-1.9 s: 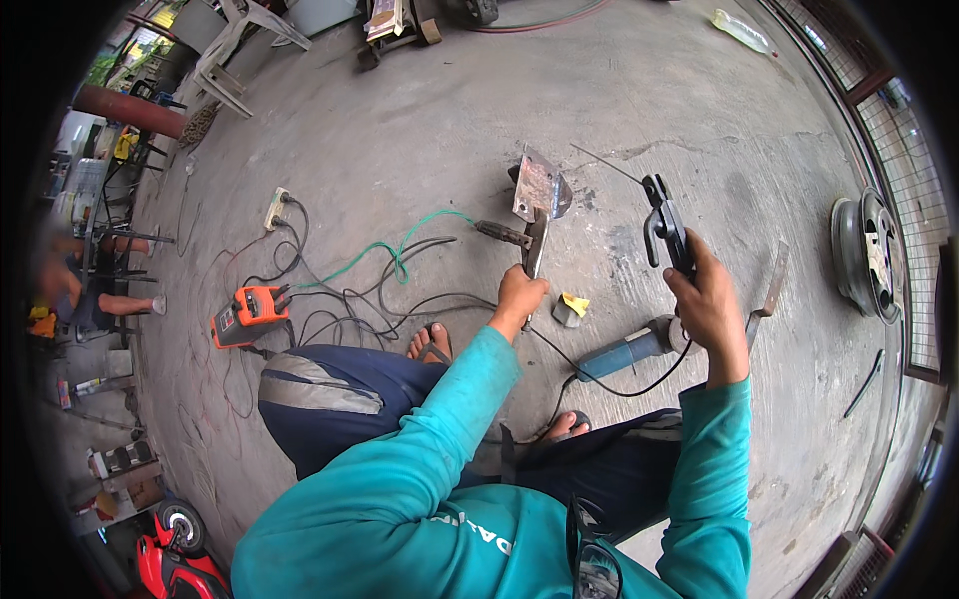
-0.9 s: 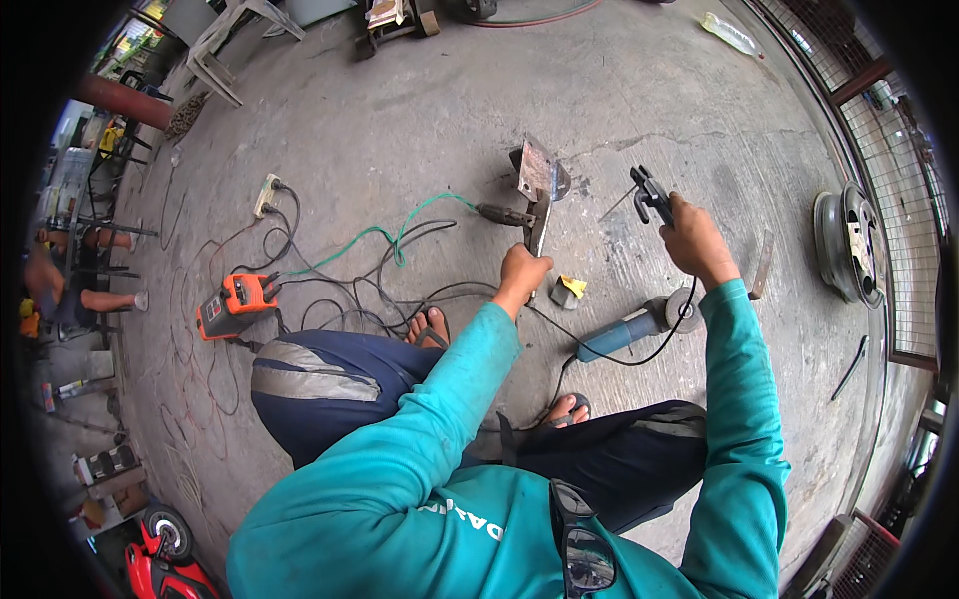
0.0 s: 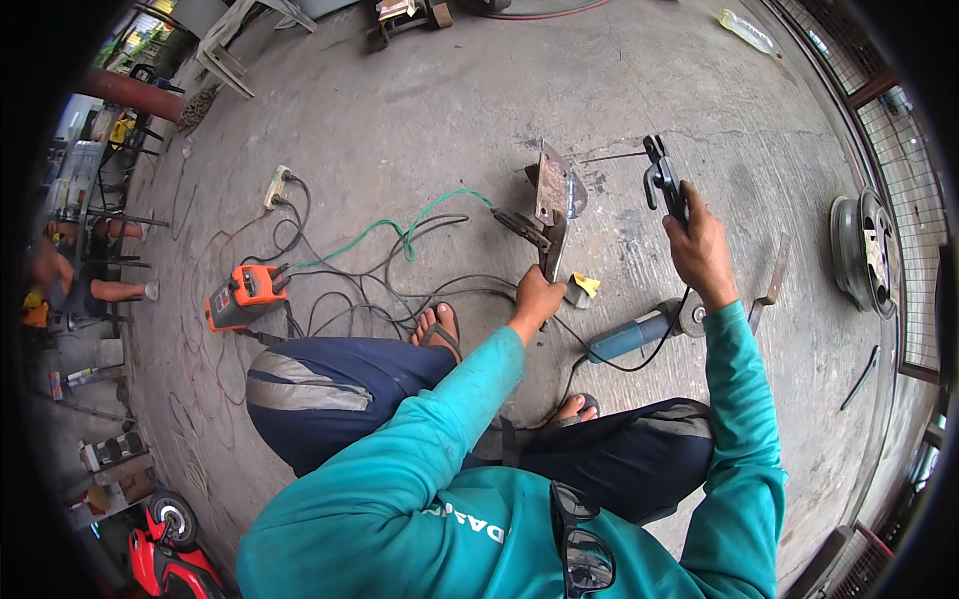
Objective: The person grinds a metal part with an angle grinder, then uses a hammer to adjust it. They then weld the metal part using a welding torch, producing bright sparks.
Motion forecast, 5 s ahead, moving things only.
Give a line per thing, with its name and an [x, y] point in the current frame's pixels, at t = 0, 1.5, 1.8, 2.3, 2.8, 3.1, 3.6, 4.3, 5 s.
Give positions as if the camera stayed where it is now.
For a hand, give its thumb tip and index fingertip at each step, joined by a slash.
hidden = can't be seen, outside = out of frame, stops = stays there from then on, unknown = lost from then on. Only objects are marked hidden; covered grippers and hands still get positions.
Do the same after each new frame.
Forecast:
black electrode holder with welding rod: [665, 180] [656, 178] [665, 210] [693, 239] [690, 230] [687, 242] [709, 244] [711, 394] [711, 394]
rusty metal bracket clamped in locking pliers: [554, 187] [549, 188] [548, 187] [560, 202] [609, 211] stops
black sunglasses: [581, 541] [581, 541] [581, 541] [581, 541] [551, 577] [460, 541] [582, 243] [660, 378] [777, 428]
left hand: [559, 286]/[546, 279] [561, 288]/[552, 283] [559, 288]/[550, 282] [552, 292]/[530, 279] [533, 556]/[581, 554] outside [635, 163]/[624, 190] [722, 377]/[708, 382] [730, 475]/[735, 409]
right hand: [671, 220]/[686, 186] [654, 220]/[674, 188] [651, 231]/[664, 224] [678, 245]/[678, 244] [680, 233]/[676, 234] [653, 238]/[674, 244] [703, 269]/[718, 262] [740, 363]/[733, 337] [804, 533]/[839, 505]

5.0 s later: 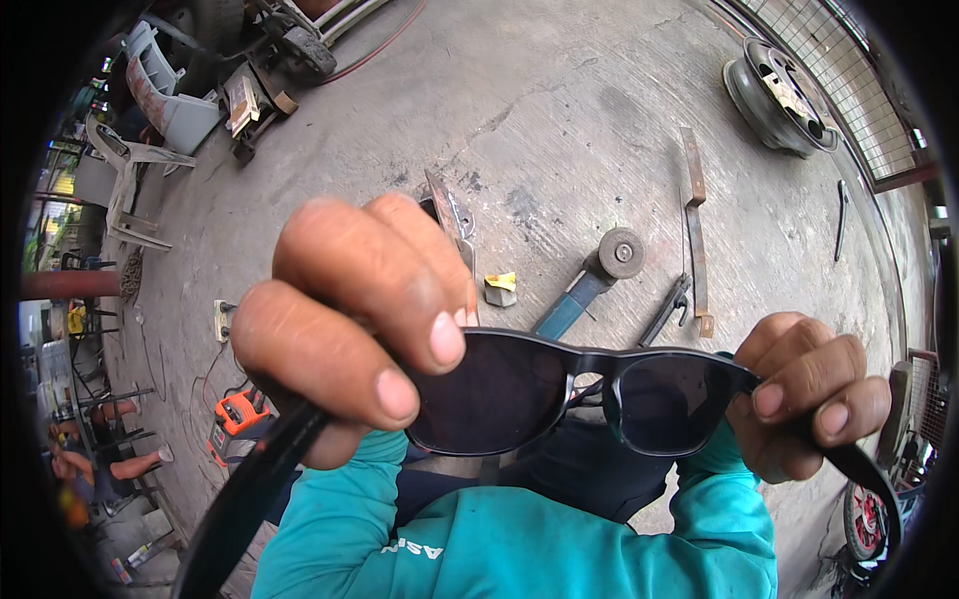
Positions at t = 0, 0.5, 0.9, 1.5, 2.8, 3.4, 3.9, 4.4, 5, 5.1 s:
black electrode holder with welding rod: [667, 308] [667, 308] [667, 308] [675, 310] [454, 197] [444, 191] [424, 182] [396, 192] [412, 198] [415, 198]
rusty metal bracket clamped in locking pliers: [448, 211] [448, 211] [448, 211] [456, 212] [430, 219] [429, 220] [422, 225] [408, 247] [415, 242] [419, 245]
black sunglasses: [587, 389] [617, 566] hidden hidden hidden hidden hidden hidden hidden hidden
left hand: [340, 500]/[401, 414] outside/[251, 595] [271, 512]/[280, 493] [492, 305]/[461, 298] [451, 320]/[448, 307] [453, 322]/[451, 307] [454, 324]/[456, 312] [465, 330]/[462, 321] stops
right hand: [765, 490]/[816, 428] [790, 559]/[842, 577] unknown

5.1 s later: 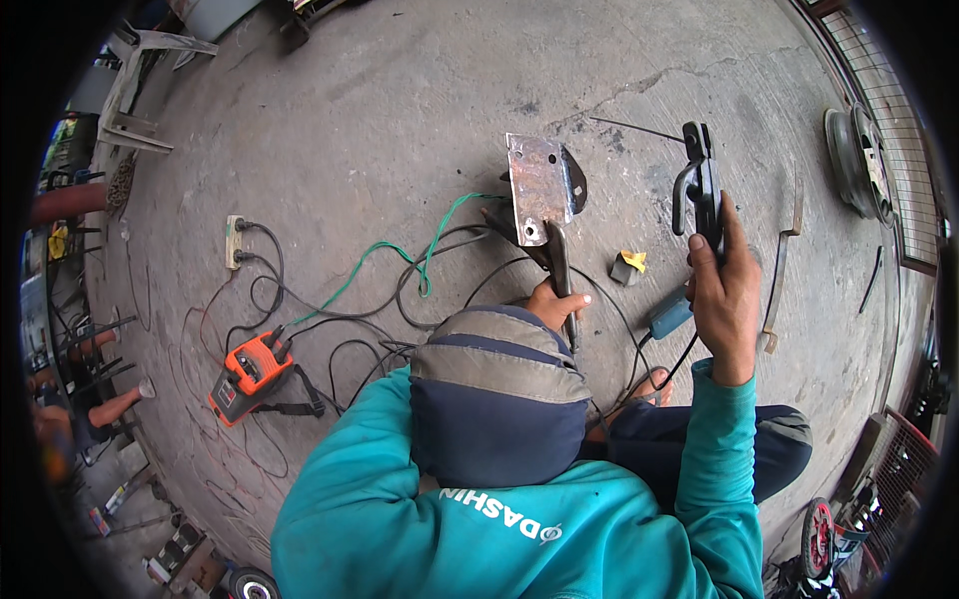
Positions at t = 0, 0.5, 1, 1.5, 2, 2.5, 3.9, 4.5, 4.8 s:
black electrode holder with welding rod: [703, 184] [707, 195] [659, 189] [643, 178] [651, 194] [641, 189] stops
right hand: [700, 243]/[719, 205] [701, 247]/[718, 213] [660, 249]/[684, 194] [646, 240]/[663, 184] [652, 250]/[662, 199] [648, 249]/[661, 196] [640, 255]/[651, 208] [642, 247]/[656, 200] [643, 246]/[657, 196]

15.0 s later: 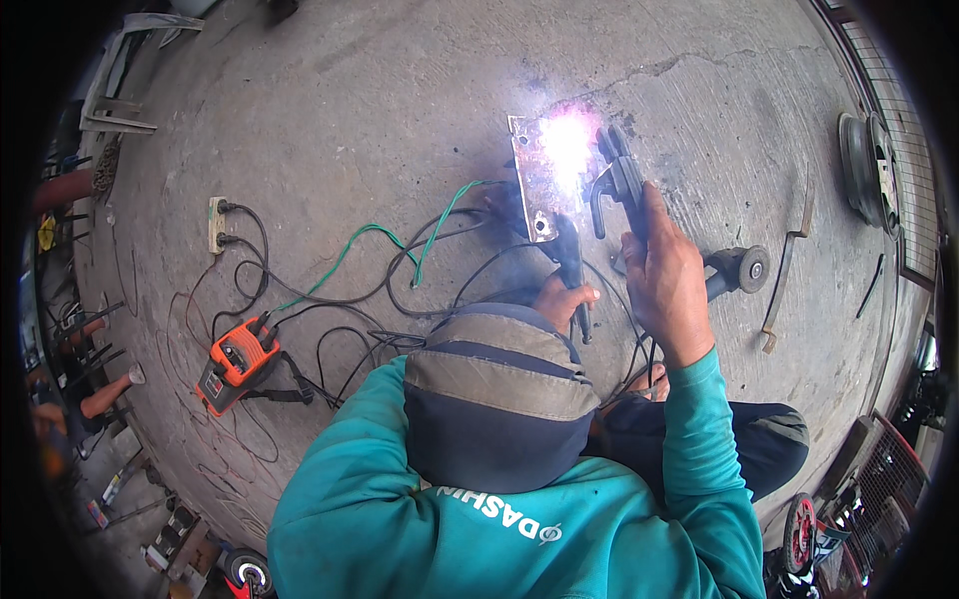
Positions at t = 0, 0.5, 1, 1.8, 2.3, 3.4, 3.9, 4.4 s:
right hand: [636, 243]/[652, 185] [614, 255]/[641, 181] [634, 243]/[649, 186] [637, 246]/[644, 184] [633, 239]/[651, 184] stops

